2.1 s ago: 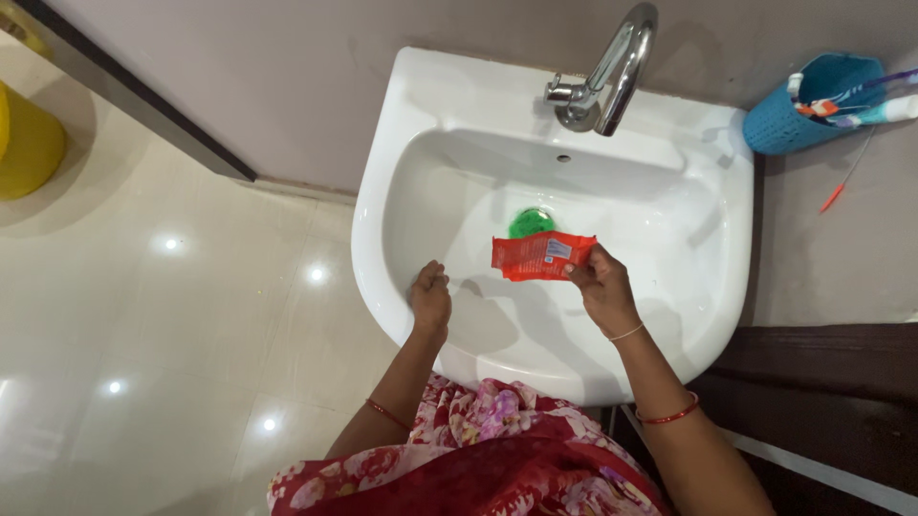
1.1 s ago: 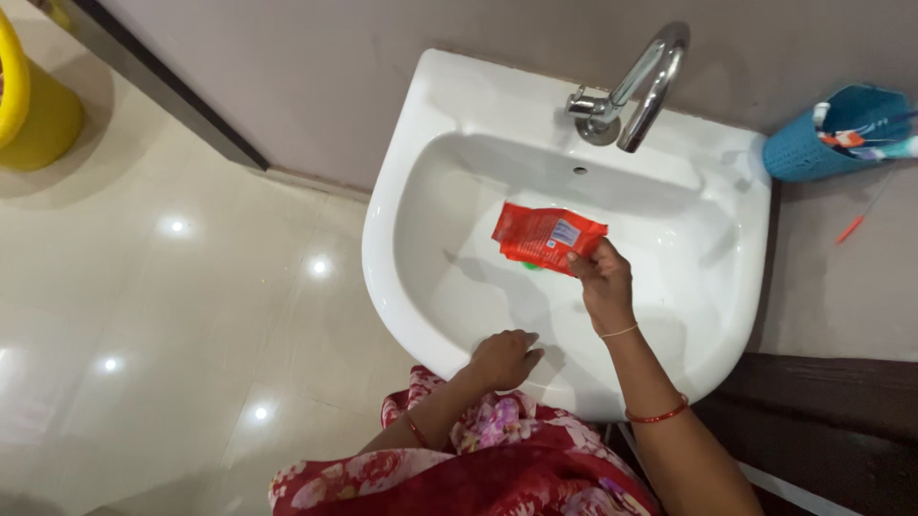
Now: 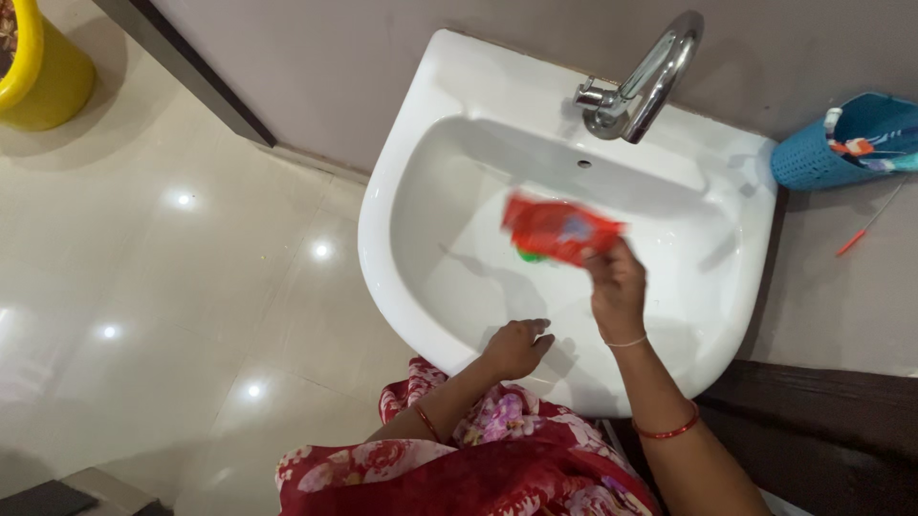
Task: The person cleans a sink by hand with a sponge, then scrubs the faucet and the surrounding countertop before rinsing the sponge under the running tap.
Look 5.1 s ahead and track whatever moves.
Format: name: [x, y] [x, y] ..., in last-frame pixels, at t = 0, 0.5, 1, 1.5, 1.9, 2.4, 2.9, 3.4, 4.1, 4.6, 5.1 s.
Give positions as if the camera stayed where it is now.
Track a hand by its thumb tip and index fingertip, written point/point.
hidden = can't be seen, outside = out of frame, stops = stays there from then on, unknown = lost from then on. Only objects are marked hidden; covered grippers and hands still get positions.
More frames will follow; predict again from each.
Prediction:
red detergent pouch: [561, 231] [587, 230] [571, 254] [663, 249] outside [891, 137] stops
green scrubbing sponge: [531, 254] [531, 254] [531, 254] [531, 254] [531, 254] [531, 254] [579, 253] [466, 268] [480, 233] [644, 280] [472, 260]
left hand: [550, 338]/[546, 325] [556, 340]/[551, 328] [562, 343]/[557, 329] [593, 341]/[588, 328] [684, 287]/[683, 262] [540, 315]/[533, 300] [461, 293]/[457, 278] [451, 277]/[451, 253] [453, 281]/[461, 247] [518, 339]/[528, 309] [459, 294]/[470, 255]
right hand: [587, 251]/[585, 248] [613, 254]/[611, 252] [597, 268]/[593, 258] [670, 267]/[655, 258] outside [558, 265]/[555, 252] [571, 283]/[557, 268] [456, 298]/[459, 273] [455, 284]/[461, 243] [592, 322]/[618, 289] [439, 317]/[455, 270]

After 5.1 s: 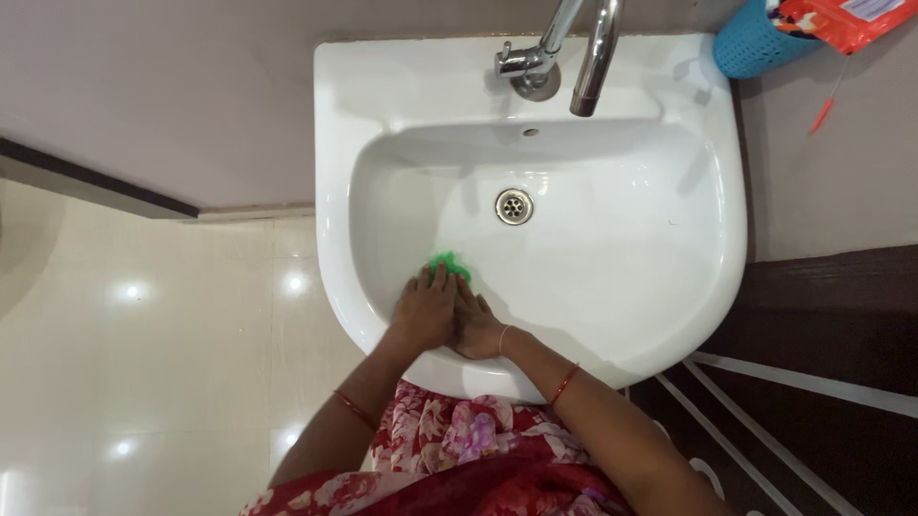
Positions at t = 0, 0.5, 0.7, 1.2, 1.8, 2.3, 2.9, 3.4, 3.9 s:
green scrubbing sponge: [449, 271] [574, 300] [592, 289] [451, 309] [550, 256] [504, 289] [534, 229] [404, 266] [566, 262]
left hand: [450, 305]/[447, 263] [580, 342]/[574, 300] [581, 336]/[582, 293] [447, 342]/[445, 345] [531, 322]/[539, 286] [497, 340]/[512, 295] [536, 280]/[534, 244] [430, 336]/[410, 289] [551, 320]/[557, 276]
right hand: [438, 337]/[437, 283] [570, 351]/[564, 322] [585, 339]/[582, 305] [464, 358]/[447, 339] [541, 316]/[536, 272] [518, 340]/[514, 328] [539, 292]/[528, 253] [424, 342]/[402, 283] [563, 321]/[554, 290]

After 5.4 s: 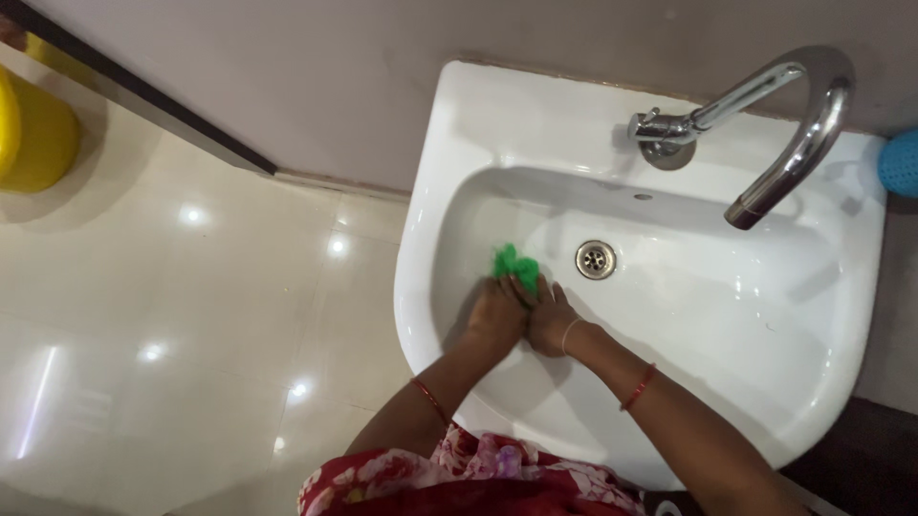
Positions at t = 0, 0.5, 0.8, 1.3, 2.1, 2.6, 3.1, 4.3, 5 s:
green scrubbing sponge: [515, 269] [463, 261] [464, 230] [461, 162] [522, 101] [483, 120] [601, 142] [658, 122] [657, 130]
left hand: [510, 321]/[508, 289] [460, 310]/[457, 289] [471, 273]/[468, 247] [455, 225]/[452, 173] [509, 171]/[513, 115] [473, 180]/[472, 127] [602, 207]/[601, 157] [628, 99]/[623, 88] [625, 113]/[630, 118]
right hand: [519, 334]/[507, 299] [465, 334]/[451, 313] [480, 289]/[456, 275] [457, 234]/[452, 178] [513, 178]/[510, 115] [485, 197]/[469, 151] [608, 203]/[616, 152] [616, 163]/[632, 122] [632, 165]/[652, 118]

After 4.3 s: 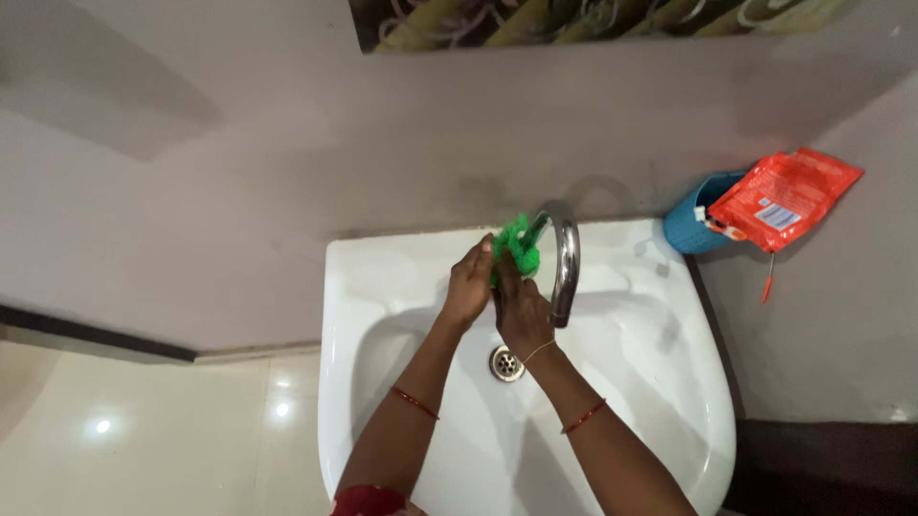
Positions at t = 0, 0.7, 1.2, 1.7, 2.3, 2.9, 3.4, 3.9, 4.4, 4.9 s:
green scrubbing sponge: [515, 251] [518, 256] [531, 289] [609, 308] [603, 267] [549, 234] [576, 245] [570, 351] [557, 258] [538, 251]
left hand: [485, 241]/[482, 228] [489, 247]/[498, 245] [497, 260]/[495, 240] [527, 323]/[532, 314] [591, 271]/[578, 221] [527, 195]/[545, 215] [557, 248]/[567, 209] [551, 363]/[550, 325] [527, 269]/[530, 258] [522, 262]/[533, 251]
right hand: [494, 288]/[495, 256] [508, 285]/[509, 249] [536, 315]/[532, 286] [634, 319]/[625, 296] [590, 282]/[620, 238] [534, 206]/[555, 231] [560, 265]/[586, 217] [558, 373]/[580, 335] [568, 264]/[582, 257] [568, 236]/[557, 242]

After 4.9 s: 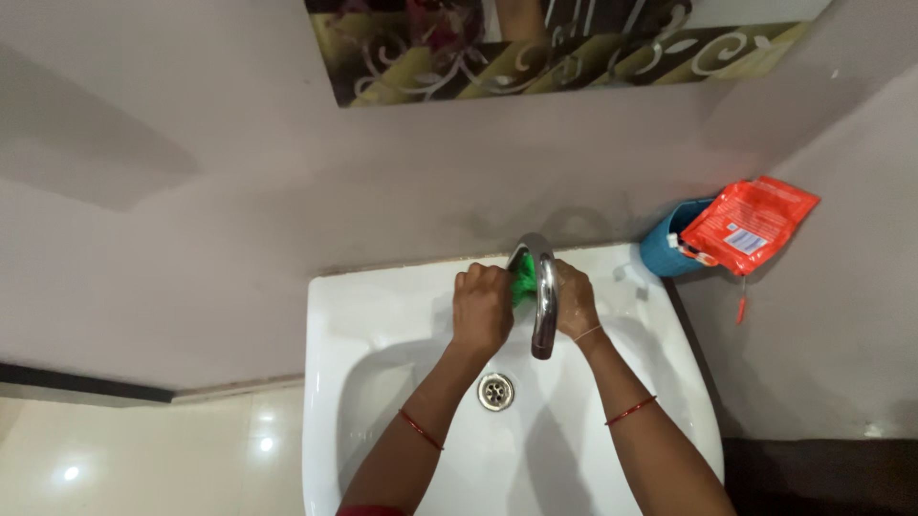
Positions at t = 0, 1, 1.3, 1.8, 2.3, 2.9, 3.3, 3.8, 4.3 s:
green scrubbing sponge: [524, 277] [600, 263] [618, 264] [553, 244] [658, 314] [674, 400] [616, 319] [620, 322] [569, 315]
left hand: [508, 289]/[518, 278] [614, 311]/[591, 272] [626, 313]/[606, 281] [581, 298]/[548, 264] [667, 365]/[638, 335] [684, 463]/[663, 413] [634, 357]/[605, 331] [634, 388]/[601, 344] [588, 354]/[553, 323]
right hand: [553, 260]/[542, 265] [583, 306]/[592, 265] [600, 300]/[610, 265] [544, 286]/[544, 248] [633, 348]/[648, 312] [654, 438]/[656, 396] [607, 374]/[603, 329] [610, 358]/[615, 319] [552, 349]/[550, 325]

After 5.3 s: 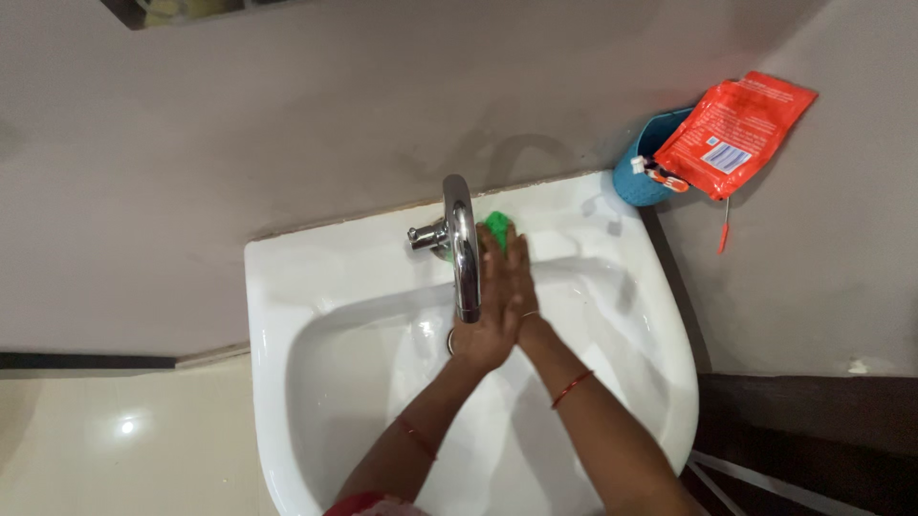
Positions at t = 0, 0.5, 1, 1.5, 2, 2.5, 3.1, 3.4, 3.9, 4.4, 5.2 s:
green scrubbing sponge: [492, 231] [587, 248] [466, 287] [563, 288] [447, 302] [529, 288] [497, 294] [398, 313] [432, 312] [341, 341] [529, 312]
left hand: [518, 301]/[485, 255] [608, 323]/[581, 269] [523, 344]/[470, 296] [580, 344]/[543, 293] [435, 316]/[431, 309] [532, 302]/[531, 298] [504, 317]/[502, 305] [397, 341]/[386, 323] [425, 334]/[418, 319] [340, 361]/[352, 347] [471, 377]/[455, 345]
right hand: [475, 270]/[475, 234] [560, 290]/[574, 249] [467, 310]/[481, 273] [568, 299]/[571, 288] [453, 313]/[468, 303] [536, 301]/[546, 288] [512, 303]/[516, 297] [401, 318]/[412, 309] [440, 318]/[457, 311] [347, 344]/[351, 334] [494, 339]/[529, 303]

